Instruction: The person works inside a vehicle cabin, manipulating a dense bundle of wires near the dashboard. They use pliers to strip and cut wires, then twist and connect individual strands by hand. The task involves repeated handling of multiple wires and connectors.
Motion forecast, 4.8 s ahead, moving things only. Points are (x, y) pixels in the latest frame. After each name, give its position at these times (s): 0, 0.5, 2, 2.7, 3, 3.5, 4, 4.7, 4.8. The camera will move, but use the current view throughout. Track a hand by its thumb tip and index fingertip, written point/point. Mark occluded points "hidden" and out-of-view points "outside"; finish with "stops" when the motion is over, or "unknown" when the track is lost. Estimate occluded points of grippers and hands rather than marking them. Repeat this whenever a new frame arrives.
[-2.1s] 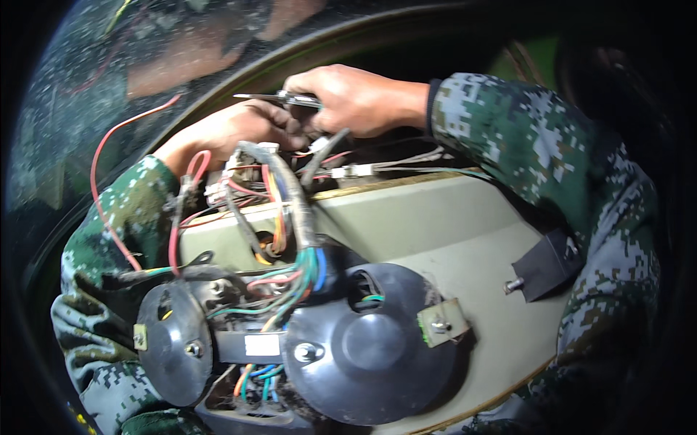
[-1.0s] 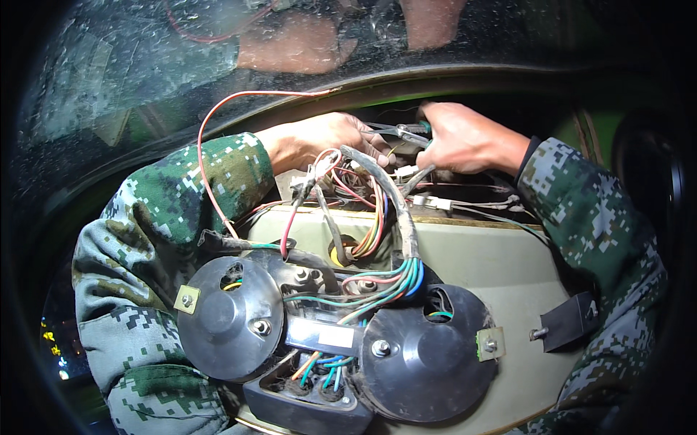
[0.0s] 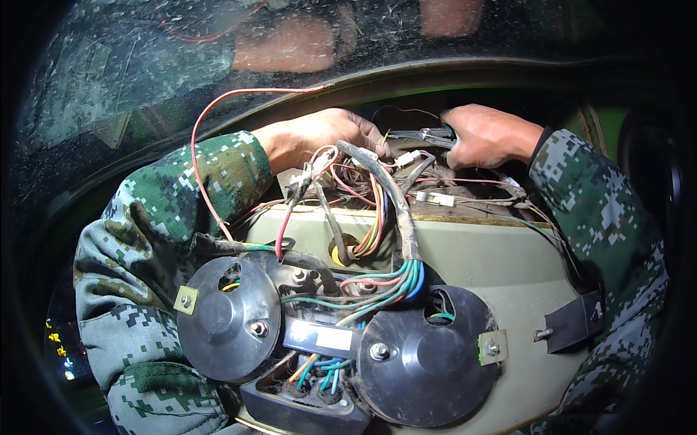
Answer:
green-handled wire stripper pliers: (430, 136) (427, 138) (430, 135) (432, 115) (442, 116) (442, 119) (445, 123) (433, 131) (432, 130)
left hand: (374, 153)/(380, 157) (386, 150)/(385, 158) (398, 143)/(390, 151) (403, 140)/(391, 147) (388, 145)/(397, 143) (391, 144)/(394, 145) (392, 145)/(396, 147) (383, 150)/(384, 151) (387, 149)/(386, 150)
right hand: (453, 161)/(464, 142) (450, 161)/(457, 142) (453, 149)/(460, 141) (453, 134)/(466, 133) (456, 140)/(471, 132) (467, 134)/(475, 131) (469, 141)/(478, 133) (460, 152)/(459, 128) (459, 152)/(458, 128)

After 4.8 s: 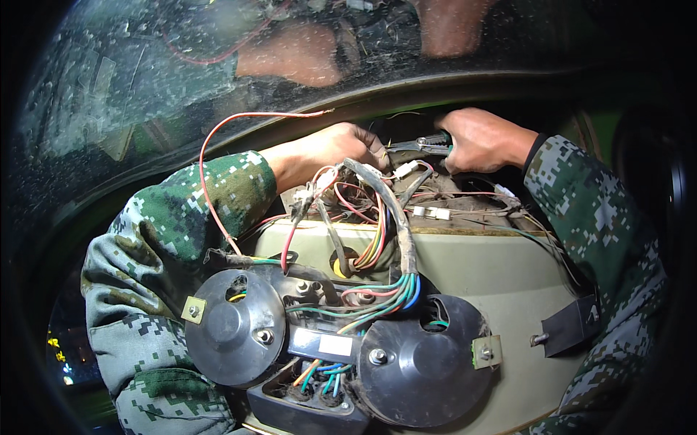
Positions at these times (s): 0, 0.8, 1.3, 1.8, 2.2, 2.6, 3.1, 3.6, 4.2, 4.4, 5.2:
green-handled wire stripper pliers: (427, 144) (431, 136) (403, 138) (401, 135) (398, 129) (394, 134) (395, 142) (393, 148) (392, 153) (392, 151) (379, 167)
multicolored wire bundle with connectors: (355, 192) (352, 191) (352, 184) (347, 187) (347, 185) (347, 180) (348, 178) (347, 184) (351, 181) (350, 181) (336, 188)
left hand: (383, 164)/(383, 165) (385, 176)/(385, 178) (369, 160)/(381, 164) (381, 166)/(393, 166) (374, 169)/(386, 172) (369, 160)/(379, 165) (361, 151)/(368, 160) (355, 143)/(363, 158) (393, 126)/(389, 157) (393, 123)/(388, 153) (374, 137)/(376, 169)
right hand: (454, 165)/(453, 141) (448, 161)/(460, 143) (425, 163)/(434, 143) (425, 166)/(431, 137) (414, 158)/(415, 132) (416, 161)/(435, 142) (426, 166)/(435, 149) (429, 173)/(434, 152) (430, 173)/(432, 147) (434, 172)/(431, 143) (412, 185)/(414, 161)

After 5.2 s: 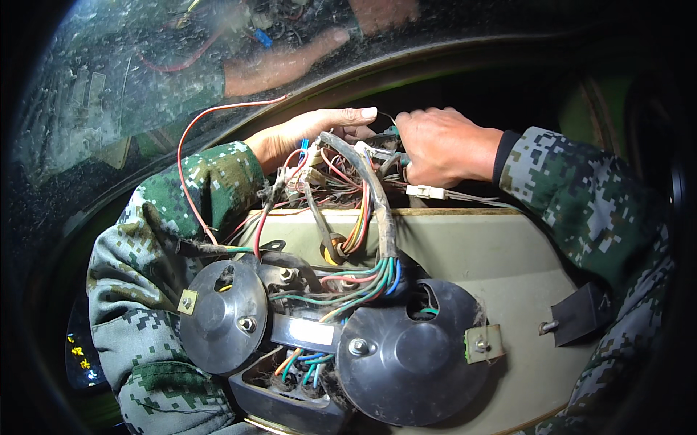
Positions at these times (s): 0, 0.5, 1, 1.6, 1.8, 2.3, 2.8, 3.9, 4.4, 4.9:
multicolored wire bundle with connectors: (337, 170) (341, 169) (339, 171) (329, 171) (329, 172) (320, 166) (320, 170) stops
left hand: (372, 117)/(376, 149) (386, 128)/(387, 147) (379, 133)/(387, 143) (366, 137)/(373, 145) (368, 148)/(390, 146) (341, 148)/(373, 142) (348, 152)/(376, 149) (351, 157)/(371, 155) (355, 158)/(371, 156) (357, 157)/(370, 156)
right hand: (413, 165)/(415, 140) (416, 160)/(415, 137) (416, 165)/(416, 137) (408, 160)/(410, 139) (413, 162)/(416, 142) (414, 156)/(415, 135) (435, 159)/(435, 142) (438, 161)/(439, 144) (422, 161)/(425, 136) (426, 160)/(431, 139)

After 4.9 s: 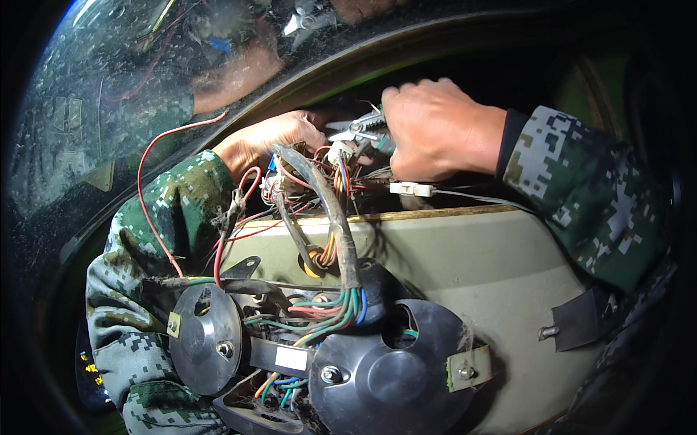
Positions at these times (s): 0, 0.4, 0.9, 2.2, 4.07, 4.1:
green-handled wire stripper pliers: (363, 129) (386, 111) (363, 102) (361, 120) (367, 129) (366, 130)
multicolored wire bundle with connectors: (306, 176) (311, 173) (325, 170) stops
left hand: (340, 154)/(354, 152) (345, 148)/(355, 146) (355, 152)/(367, 149) (356, 153)/(364, 150) (351, 155)/(359, 158) (351, 155)/(359, 159)
right hand: (415, 151)/(419, 126) (424, 137)/(445, 128) (388, 132)/(392, 122) (405, 144)/(409, 120) (365, 165)/(415, 135) (365, 165)/(414, 134)

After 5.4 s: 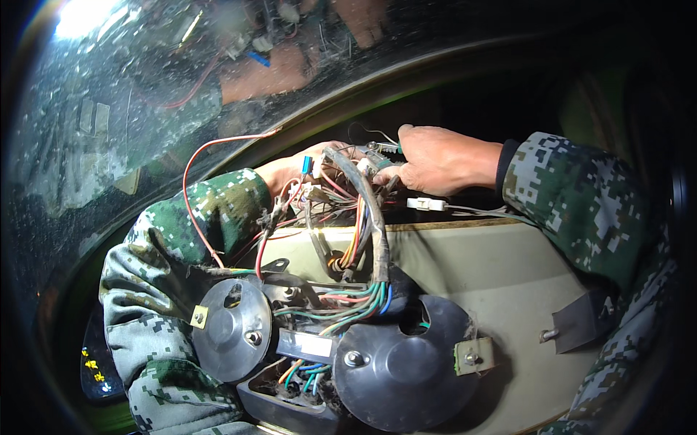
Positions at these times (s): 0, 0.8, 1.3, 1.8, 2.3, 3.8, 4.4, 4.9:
green-handled wire stripper pliers: (377, 153) (377, 156) (377, 156) (381, 154) (381, 154) (431, 146) (503, 139) (496, 162)
multicolored wire bundle with connectors: (333, 185) (325, 191) (329, 188) (333, 185) (332, 189) (352, 173) (421, 154) hidden
left hand: (357, 176)/(367, 181) (360, 174)/(370, 179) (365, 168)/(370, 183) (366, 167)/(367, 178) (359, 172)/(369, 177) (328, 170)/(354, 164) (330, 151)/(346, 137) (215, 172)/(243, 120)
right hand: (386, 180)/(425, 160) (386, 189)/(415, 155) (388, 190)/(415, 157) (392, 181)/(416, 165) (390, 180)/(425, 162) (448, 173)/(469, 144) (507, 148)/(521, 145) (557, 120)/(545, 88)

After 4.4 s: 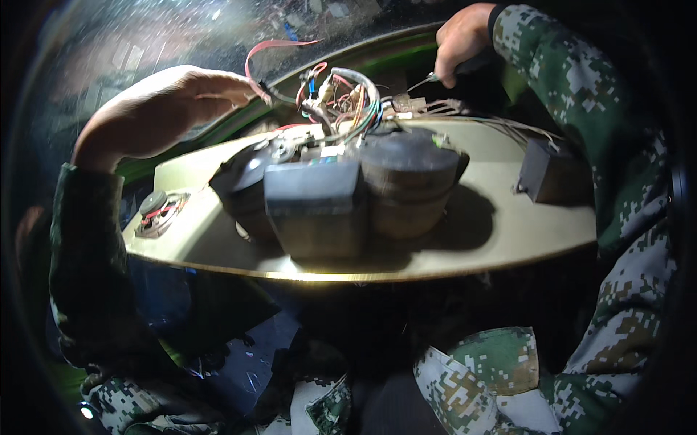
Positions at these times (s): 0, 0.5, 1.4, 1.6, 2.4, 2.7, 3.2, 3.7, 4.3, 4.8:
green-handled wire stripper pliers: (438, 75) (430, 96) (404, 164) (436, 195) (345, 170) (284, 139) (252, 122) (256, 128) (207, 138) (207, 138)
loose yellow wire: hidden hidden hidden hidden (177, 264) (189, 276) (202, 270) (208, 272) (242, 241) (140, 192)
left hand: (227, 110)/(247, 93) (101, 159)/(125, 95) (349, 148)/(352, 143) (395, 153)/(394, 153) (140, 243)/(156, 228) (147, 257)/(160, 242) (172, 244)/(185, 232) (180, 248)/(193, 239) (233, 195)/(239, 177) (135, 205)/(141, 192)
right hand: (443, 84)/(459, 80) (500, 40)/(482, 12) (421, 239)/(387, 171) (425, 261)/(411, 188) (340, 218)/(321, 169) (266, 187)/(255, 147) (235, 162)/(230, 146) (241, 167)/(234, 141) (206, 181)/(194, 151) (228, 200)/(184, 158)

